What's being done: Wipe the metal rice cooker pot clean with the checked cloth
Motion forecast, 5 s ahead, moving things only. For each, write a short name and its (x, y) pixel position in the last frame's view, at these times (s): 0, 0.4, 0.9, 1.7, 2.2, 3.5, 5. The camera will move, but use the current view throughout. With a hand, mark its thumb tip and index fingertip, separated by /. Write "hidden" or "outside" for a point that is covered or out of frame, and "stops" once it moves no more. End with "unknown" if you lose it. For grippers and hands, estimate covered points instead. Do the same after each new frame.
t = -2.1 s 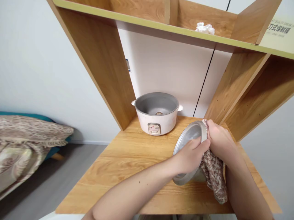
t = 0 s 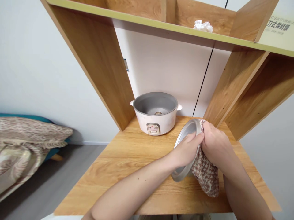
right hand: (205, 133)/(202, 135) (205, 133)/(202, 135) (204, 133)/(203, 135) (204, 133)/(202, 134) (204, 133)/(201, 133) (206, 133)/(209, 139) (205, 132)/(205, 137)

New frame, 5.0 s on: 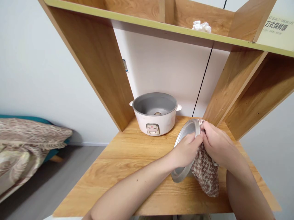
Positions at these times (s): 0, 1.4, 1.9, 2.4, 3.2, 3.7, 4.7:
left hand: (204, 132)/(211, 138) (205, 136)/(211, 141) (205, 134)/(213, 138) (205, 134)/(211, 140) (205, 135)/(213, 138) (205, 136)/(213, 140) (205, 138)/(212, 145)
right hand: (204, 132)/(204, 137) (202, 129)/(202, 131) (203, 130)/(202, 131) (202, 130)/(202, 131) (204, 130)/(202, 132) (208, 135)/(205, 137) (206, 132)/(205, 134)

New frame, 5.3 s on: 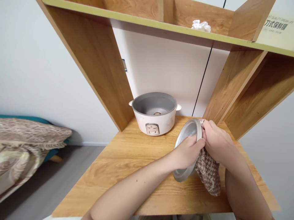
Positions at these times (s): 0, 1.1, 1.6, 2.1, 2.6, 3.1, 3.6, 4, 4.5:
left hand: (205, 138)/(213, 139) (205, 138)/(212, 140) (204, 134)/(212, 135) (205, 138)/(214, 137) (206, 140)/(209, 145) (207, 135)/(206, 139) (204, 135)/(208, 137) (206, 138)/(211, 130) (209, 145)/(215, 134)
right hand: (204, 132)/(204, 135) (204, 129)/(204, 132) (202, 131)/(202, 134) (203, 127)/(202, 132) (203, 125)/(202, 129) (202, 125)/(202, 129) (202, 126)/(202, 131) (203, 126)/(204, 132) (206, 127)/(205, 131)

